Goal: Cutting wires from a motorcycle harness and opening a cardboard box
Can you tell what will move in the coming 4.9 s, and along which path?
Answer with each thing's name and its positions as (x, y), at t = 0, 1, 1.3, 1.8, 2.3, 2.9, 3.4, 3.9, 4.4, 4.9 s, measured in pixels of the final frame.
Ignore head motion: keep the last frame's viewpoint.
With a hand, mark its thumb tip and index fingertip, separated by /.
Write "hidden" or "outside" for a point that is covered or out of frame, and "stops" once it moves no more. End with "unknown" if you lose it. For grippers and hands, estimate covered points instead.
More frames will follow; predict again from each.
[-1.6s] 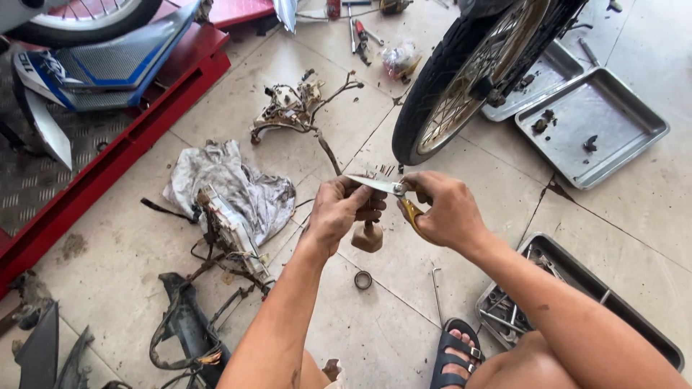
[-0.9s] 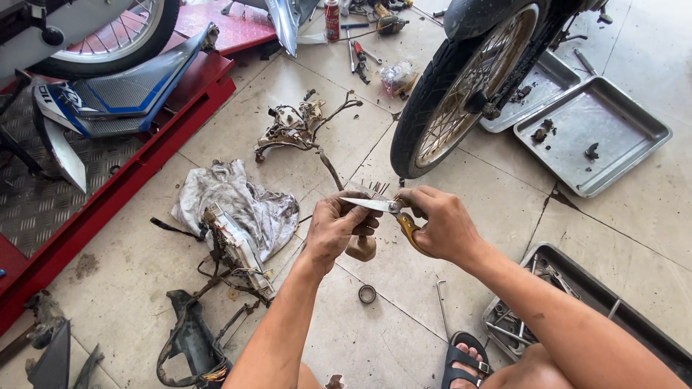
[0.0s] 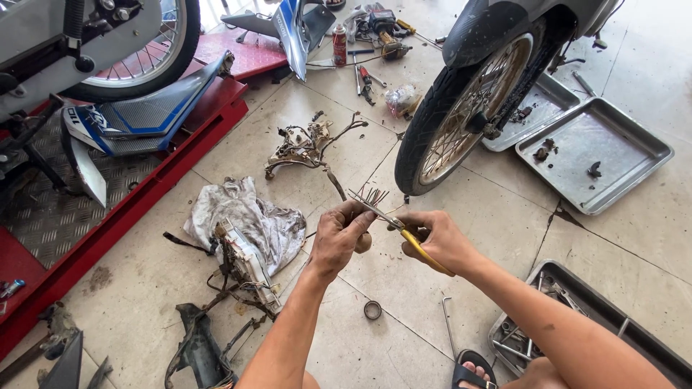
yellow-handled scissors: (402, 229) (403, 231) (403, 230) (407, 229) (404, 228) (397, 226) (398, 224) (433, 221) (431, 223) (416, 239)
wire bundle with brown rubber boot: (362, 219) (363, 225) (363, 224) (361, 223) (358, 218) (359, 216) (361, 222) (386, 210) (390, 208) (331, 213)
left hand: (374, 214)/(375, 216) (374, 214)/(373, 221) (373, 212)/(374, 222) (371, 213)/(374, 220) (372, 211)/(369, 211) (377, 213)/(370, 215) (380, 216)/(373, 217) (405, 221)/(401, 213) (398, 215)/(401, 213) (350, 203)/(356, 207)
right hand: (400, 247)/(387, 227) (398, 252)/(390, 229) (396, 251)/(394, 228) (397, 249)/(393, 225) (395, 246)/(395, 223) (399, 238)/(398, 218) (404, 233)/(396, 214) (424, 246)/(423, 225) (422, 249)/(419, 230) (407, 261)/(406, 240)

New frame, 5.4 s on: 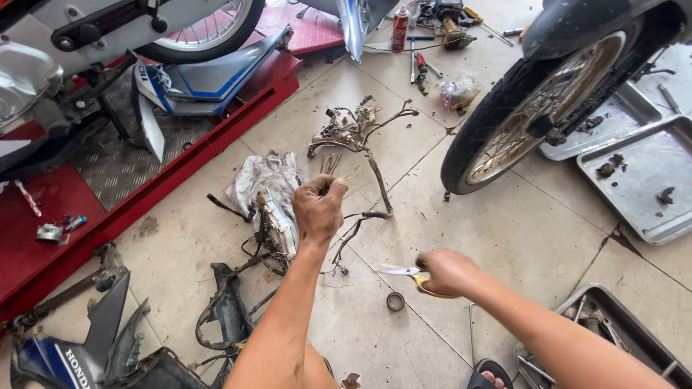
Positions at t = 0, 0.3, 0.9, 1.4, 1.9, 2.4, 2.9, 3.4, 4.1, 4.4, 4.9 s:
yellow-handled scissors: (417, 274) (371, 251) (336, 244) (353, 242) (323, 227) (325, 240) (334, 235) (321, 228) (335, 215) (334, 229) (338, 233)
wire bundle with brown rubber boot: (328, 184) (314, 207) (270, 233) (276, 230) (280, 222) (276, 225) (277, 227) (279, 220) (295, 196) (295, 211) (299, 219)
left hand: (344, 183)/(348, 190) (323, 184)/(330, 189) (263, 200)/(271, 203) (252, 194)/(264, 194) (242, 189)/(252, 188) (252, 189)/(262, 189) (261, 195)/(269, 188) (260, 190)/(266, 181) (279, 187)/(268, 173) (293, 190)/(285, 179) (303, 197)/(291, 188)
right hand: (425, 287)/(426, 274) (383, 263)/(384, 255) (343, 255)/(342, 245) (359, 258)/(359, 237) (333, 241)/(329, 218) (337, 254)/(335, 234) (349, 248)/(342, 224) (334, 241)/(328, 215) (345, 228)/(343, 204) (347, 241)/(343, 217) (350, 250)/(347, 225)

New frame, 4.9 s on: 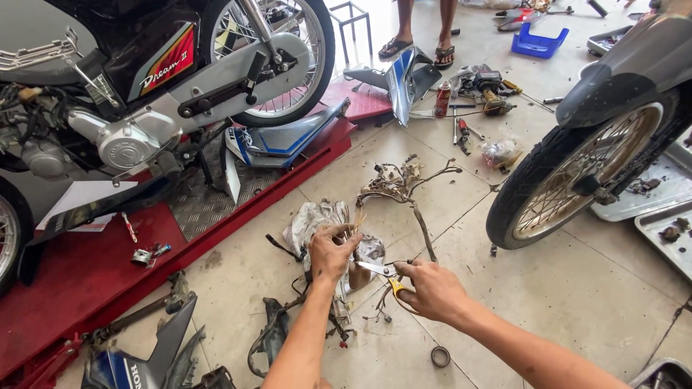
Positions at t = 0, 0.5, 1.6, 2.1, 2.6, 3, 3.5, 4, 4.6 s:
yellow-handled scissors: (390, 274) (397, 283) (426, 258) (428, 258) (431, 266) (425, 264) (436, 253) (430, 267) (449, 254)
wire bundle with brown rubber boot: (356, 257) (360, 263) (398, 248) (401, 253) (405, 252) (401, 273) (396, 270) (394, 274) (388, 277)
left hand: (361, 237)/(351, 229) (367, 235)/(363, 229) (401, 240)/(401, 238) (408, 246)/(408, 243) (431, 258)/(406, 263) (424, 253)/(396, 263) (429, 251)/(395, 259) (429, 256)/(396, 265) (406, 249)/(401, 249)
right hand: (401, 292)/(399, 268) (408, 301)/(406, 276) (410, 273)/(428, 250) (412, 271)/(426, 251) (408, 278)/(413, 260) (406, 278)/(410, 264) (415, 272)/(430, 250) (409, 283)/(417, 268) (431, 269)/(444, 246)

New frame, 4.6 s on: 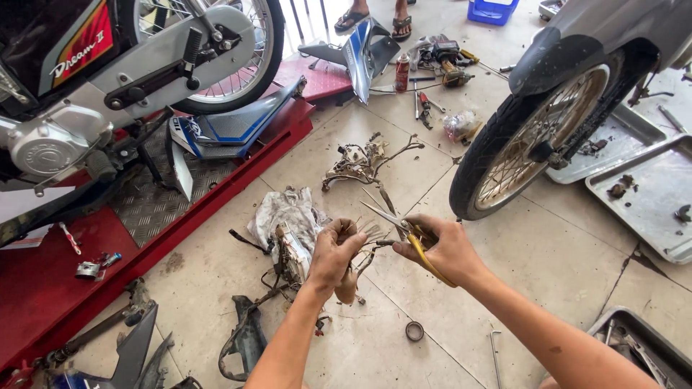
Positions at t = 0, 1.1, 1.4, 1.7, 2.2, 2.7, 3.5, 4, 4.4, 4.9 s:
yellow-handled scissors: (409, 232) (401, 242) (395, 242) (394, 241) (421, 217) (405, 227) (430, 218) stops
wire bundle with brown rubber boot: (350, 263) (365, 246) (365, 258) (365, 258) (362, 260) (382, 258) (377, 250) (381, 250) (380, 255) (383, 257)
left hand: (366, 232)/(362, 233) (393, 249)/(376, 239) (394, 239)/(359, 247) (399, 234)/(359, 248) (360, 218)/(354, 231) (362, 242)/(355, 220) (371, 219)/(367, 223) (364, 225)/(367, 218) (377, 230)/(376, 221) (378, 221)/(376, 225)
right hand: (391, 250)/(404, 225) (389, 262)/(394, 239) (378, 265)/(381, 246) (379, 262)/(382, 247) (403, 216)/(404, 220) (376, 247)/(392, 225) (394, 237)/(412, 222) stops

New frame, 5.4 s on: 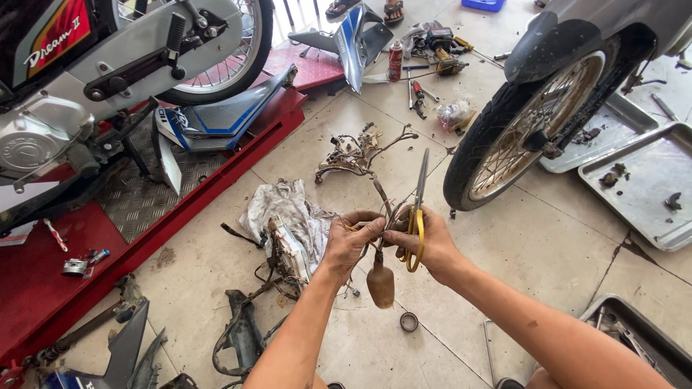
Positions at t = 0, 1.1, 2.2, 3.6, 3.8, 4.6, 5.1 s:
yellow-handled scissors: (418, 211) (410, 229) (413, 229) (415, 229) (414, 228) (417, 230) (415, 239)
wire bundle with brown rubber boot: (379, 251) (371, 250) (377, 251) (380, 245) (379, 245) (386, 250) (385, 232)
left hand: (388, 219)/(382, 214) (394, 223)/(391, 219) (391, 224)/(392, 223) (399, 231)/(392, 223) (398, 228)/(392, 222) (393, 221)/(397, 230) (415, 239)/(392, 234)
right hand: (383, 235)/(399, 219) (400, 244)/(403, 216) (426, 235)/(407, 211) (428, 237)/(412, 213) (430, 236)/(412, 213) (422, 243)/(410, 222) (408, 264)/(400, 237)

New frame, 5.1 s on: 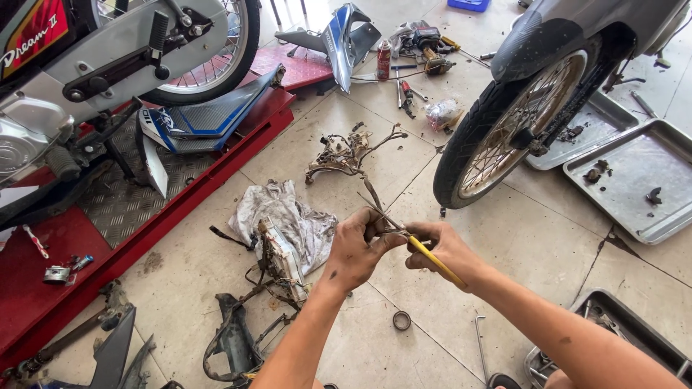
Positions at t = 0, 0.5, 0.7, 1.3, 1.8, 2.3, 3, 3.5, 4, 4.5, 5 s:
yellow-handled scissors: (409, 238) (405, 234) (403, 229) (405, 229) (408, 221) (408, 227) (406, 237) (406, 249) (385, 250) (396, 235) (435, 217)
wire bundle with brown rubber boot: (378, 231) (378, 232) (377, 237) (376, 240) (374, 245) (376, 249) (378, 241) (387, 252) (366, 243) (370, 238) (371, 240)
left hand: (409, 238)/(386, 234) (409, 236)/(379, 234) (413, 240)/(386, 236) (414, 244)/(390, 238) (381, 221)/(384, 226) (380, 220)/(385, 223) (379, 227)/(381, 234) (396, 244)/(372, 240) (377, 230)/(348, 244) (383, 223)/(352, 241) (374, 229)/(370, 216)
right hand: (402, 263)/(393, 236) (396, 256)/(389, 226) (402, 241)/(395, 218) (414, 236)/(397, 212) (431, 231)/(406, 203) (426, 228)/(407, 207) (407, 257)/(393, 230) (405, 276)/(384, 241) (380, 278)/(367, 239) (377, 260)/(376, 232) (402, 233)/(412, 203)

